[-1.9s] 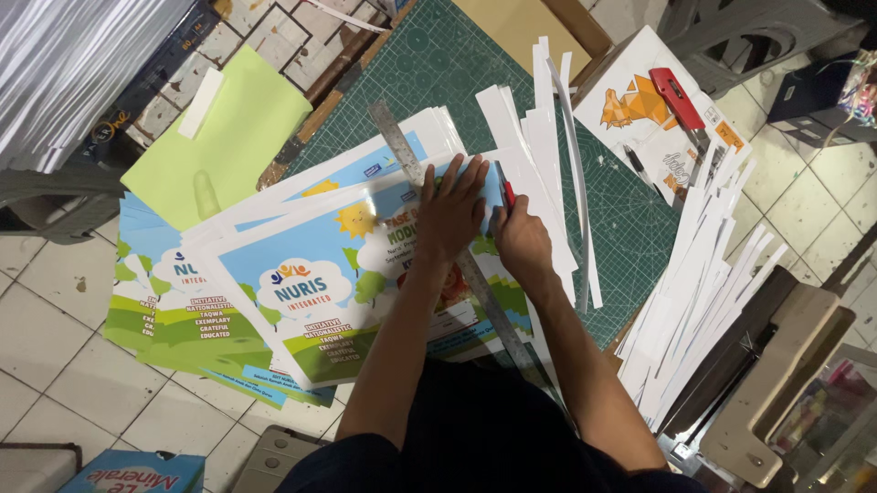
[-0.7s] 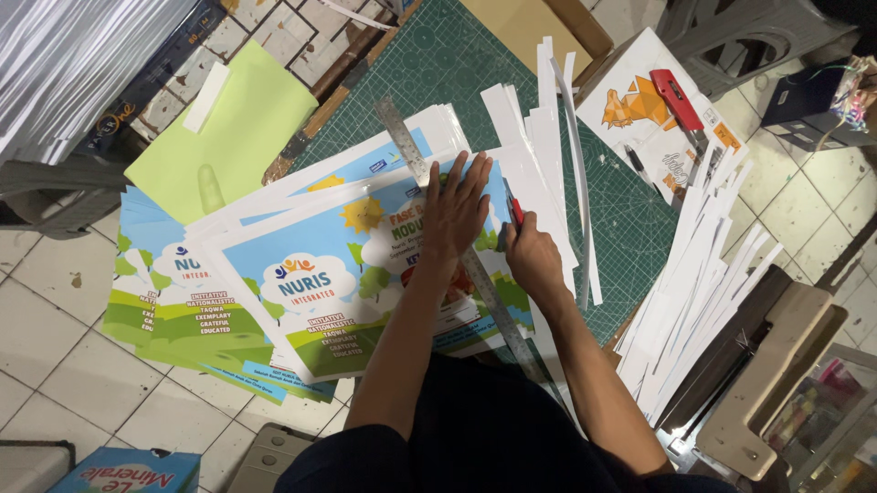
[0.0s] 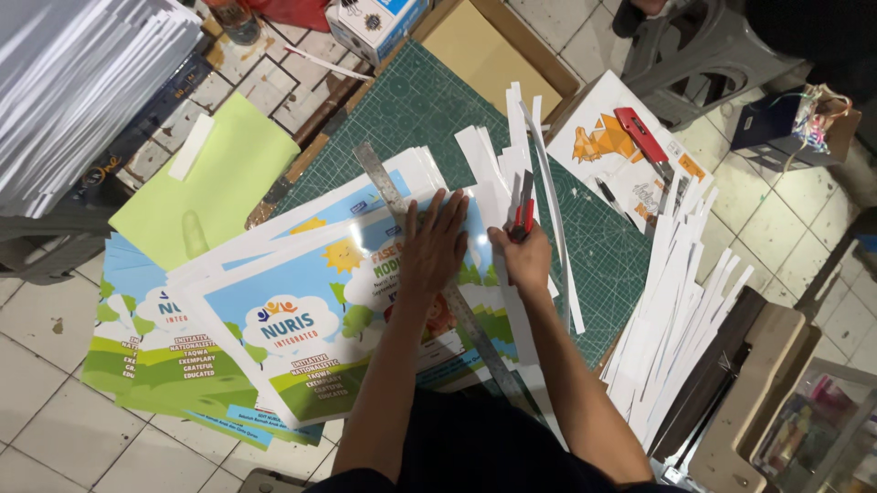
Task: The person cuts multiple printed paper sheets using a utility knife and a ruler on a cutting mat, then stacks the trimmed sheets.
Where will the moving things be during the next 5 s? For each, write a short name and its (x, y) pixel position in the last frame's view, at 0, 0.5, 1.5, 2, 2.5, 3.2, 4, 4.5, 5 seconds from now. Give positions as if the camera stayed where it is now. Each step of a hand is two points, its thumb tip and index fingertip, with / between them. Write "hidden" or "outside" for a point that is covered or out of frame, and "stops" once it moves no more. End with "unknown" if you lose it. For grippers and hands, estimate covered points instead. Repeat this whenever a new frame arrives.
red utility knife: (522, 216) (551, 175) (625, 310) stops
long steel ruler: (451, 292) (449, 291) (425, 280) (471, 262) (528, 254) stops
stack of colourful printed cover sheets: (349, 308) (349, 306) (351, 324) (345, 306) (322, 319) (314, 320) (499, 278) (657, 231) (594, 233)
stack of white-bordered printed cover sheets: (315, 222) (315, 222) (315, 222) (310, 218) (293, 222) (277, 221) (282, 325) (158, 297) outside
bunch of white paper offcut strips: (513, 294) (536, 252) (601, 317) stops
left hand: (463, 233)/(463, 198) (462, 233)/(462, 197) (259, 284)/(240, 265) (243, 368)/(245, 357) (211, 372)/(227, 362) (209, 383)/(216, 365) (241, 369)/(237, 353) (65, 436)/(53, 401) outside
right hand: (493, 232)/(510, 236) (520, 177)/(536, 182) (452, 345)/(462, 307) (482, 331)/(501, 304) (477, 304)/(482, 292) (454, 300)/(449, 281) (597, 346)/(601, 318) (665, 376)/(665, 359) (619, 344)/(623, 327)

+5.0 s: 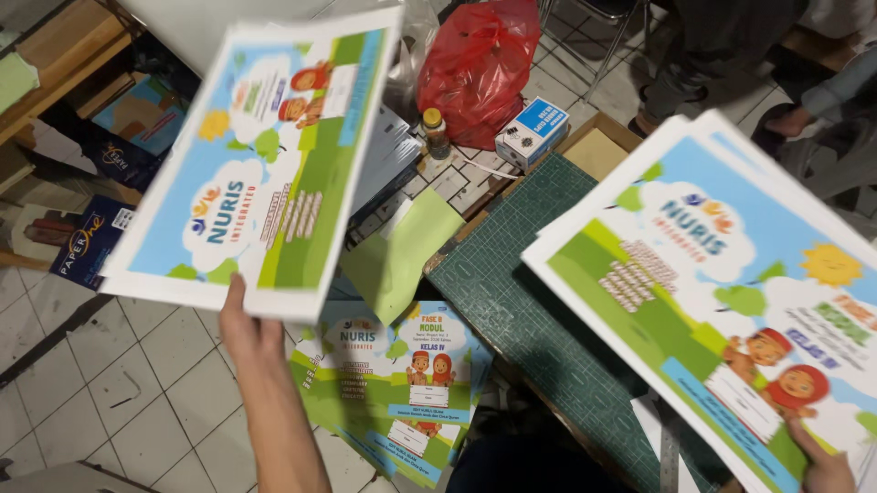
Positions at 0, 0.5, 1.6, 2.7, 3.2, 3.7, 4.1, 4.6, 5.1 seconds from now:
red utility knife: (781, 354) (781, 354) (781, 354) (650, 306) (627, 305) (620, 306) (630, 326) (745, 393) (745, 393)
stack of colourful printed cover sheets: (733, 301) (542, 326) (472, 359) (473, 343) (472, 343) (472, 344) (473, 345) (472, 353) (468, 333)
stack of white-bordered printed cover sheets: (260, 164) (247, 156) (331, 230) stops
left hand: (235, 277)/(240, 261) (203, 279)/(223, 239) (609, 328)/(592, 289) (594, 325)/(586, 290) (596, 323)/(587, 290) (597, 323)/(588, 292) (597, 322)/(587, 289) (578, 323)/(586, 289) (456, 421)/(457, 433)
right hand: (785, 415)/(787, 400) (634, 390)/(627, 371) (561, 396)/(553, 387) (635, 333)/(638, 325) (616, 327)/(621, 321) (612, 333)/(620, 325) (629, 353)/(636, 347) (634, 378)/(642, 355) (570, 386)/(569, 351)

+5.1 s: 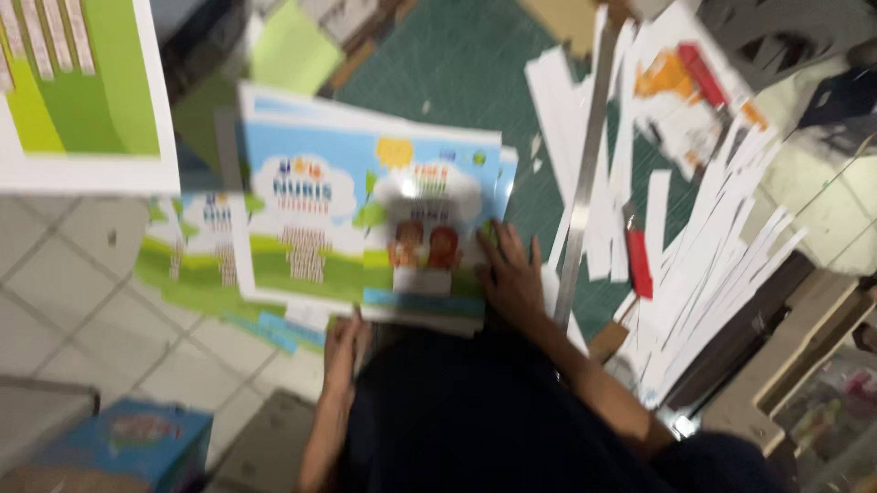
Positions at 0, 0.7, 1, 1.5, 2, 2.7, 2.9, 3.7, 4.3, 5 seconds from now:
stack of colourful printed cover sheets: (367, 219) (399, 224) (402, 205) (531, 103) (475, 204) (553, 115) (635, 159) (570, 128) (541, 149) (486, 169)
left hand: (356, 314)/(361, 322) (377, 299)/(363, 274) (355, 253)/(338, 232) (324, 221)/(310, 209) (327, 241)/(303, 199) (351, 168)/(339, 155) (347, 190)/(330, 173) (363, 186)/(360, 171) (371, 192)/(359, 170) (333, 189)/(324, 176)
right hand: (480, 276)/(481, 238) (468, 181)/(499, 141) (482, 159)/(500, 154) (646, 205)/(641, 201) (583, 237)/(605, 195) (626, 187)/(613, 199) (653, 233)/(650, 227) (612, 215)/(599, 237) (620, 214)/(633, 199) (605, 209)/(604, 223)

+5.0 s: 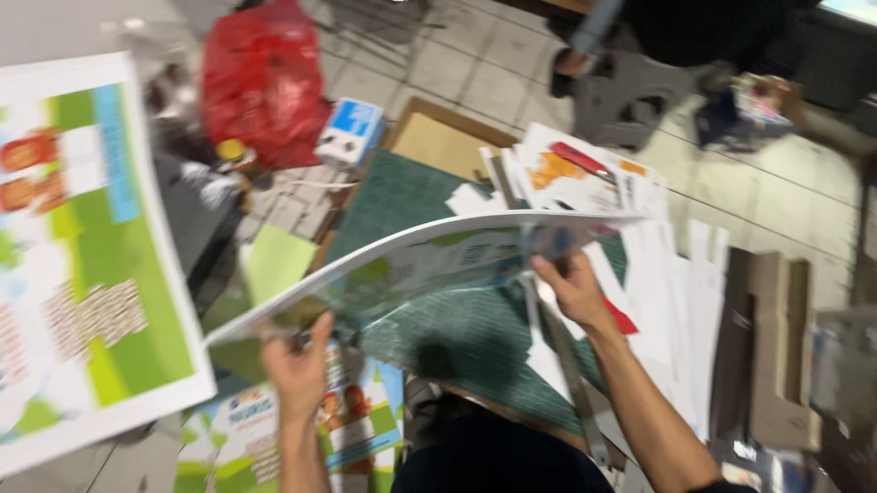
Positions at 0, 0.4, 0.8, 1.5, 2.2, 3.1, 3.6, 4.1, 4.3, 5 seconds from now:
long steel ruler: (555, 329) (555, 329) (555, 329) (555, 329) (555, 329) (555, 329) (555, 329) (555, 329) (534, 257) (477, 248)
stack of colourful printed cover sheets: (432, 267) (446, 245) (444, 249) (435, 265) (443, 246) (370, 351) (376, 346) (371, 343) (371, 340) (370, 333)
left hand: (323, 321)/(314, 315) (321, 309)/(316, 301) (323, 315)/(322, 313) (319, 334)/(303, 324) (300, 312)/(285, 303) (340, 286)/(342, 261) (341, 275)/(337, 254) (422, 279)/(423, 262) stops
right hand: (534, 263)/(540, 274) (529, 263)/(528, 260) (525, 264)/(527, 278) (521, 277)/(524, 289) (522, 288)/(523, 290) (443, 409)/(450, 427) (464, 379)/(458, 362) (472, 369)/(467, 348) (553, 353)/(582, 333) (520, 342)/(529, 318)

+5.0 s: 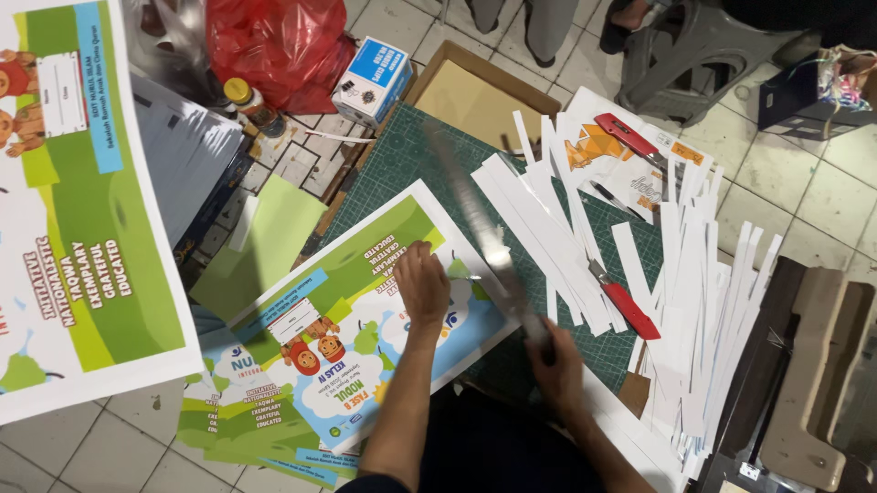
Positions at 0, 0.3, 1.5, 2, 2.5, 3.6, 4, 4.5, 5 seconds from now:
red utility knife: (628, 305) (628, 305) (628, 305) (628, 305) (628, 305) (628, 305) (626, 306) (603, 273) (424, 187)
long steel ruler: (493, 253) (457, 273) (451, 265) (446, 262) (448, 264) (456, 266) (456, 277) (461, 274) (468, 280)
left hand: (435, 258)/(426, 245) (442, 257)/(420, 239) (438, 254)/(421, 226) (438, 255)/(419, 228) (439, 256)/(420, 228) (468, 282)/(422, 231) (470, 297)/(415, 229) (462, 275)/(416, 224) (455, 271)/(413, 223)
right hand: (528, 341)/(542, 317) (506, 351)/(513, 326) (508, 353)/(519, 334) (510, 354)/(519, 335) (513, 354)/(519, 336) (517, 352)/(513, 333) (578, 316)/(600, 289) (585, 279)/(596, 259) (410, 198)/(414, 187)

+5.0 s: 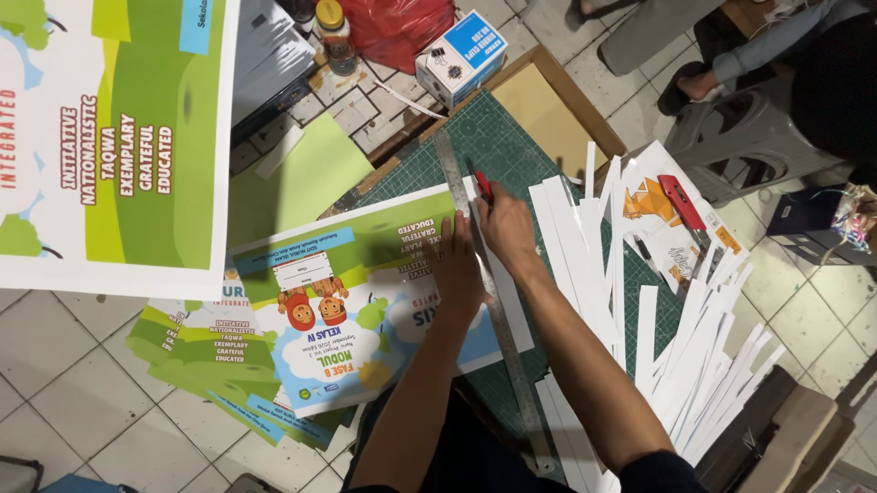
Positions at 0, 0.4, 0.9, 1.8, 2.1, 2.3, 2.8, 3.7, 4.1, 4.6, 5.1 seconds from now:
red utility knife: (482, 186) (484, 202) (530, 322) (484, 185) (479, 202) (496, 248) (548, 389) (480, 199) (519, 306) (546, 388) (484, 178)
left hand: (484, 282)/(464, 221) (492, 288)/(472, 219) (489, 278)/(468, 217) (474, 257)/(463, 227) (477, 255)/(467, 218) (479, 260)/(466, 217) (484, 264)/(468, 215) (473, 254)/(467, 218) (481, 256)/(467, 216) (490, 298)/(464, 222) (473, 253)/(463, 218)
right hand: (480, 198)/(486, 188) (481, 213)/(490, 210) (533, 343)/(534, 331) (476, 199)/(481, 191) (477, 214)/(483, 215) (497, 265)/(503, 261) (547, 405)/(549, 386) (475, 212)/(483, 212) (517, 319)/(520, 310) (546, 404)/(549, 396) (477, 193)/(486, 187)

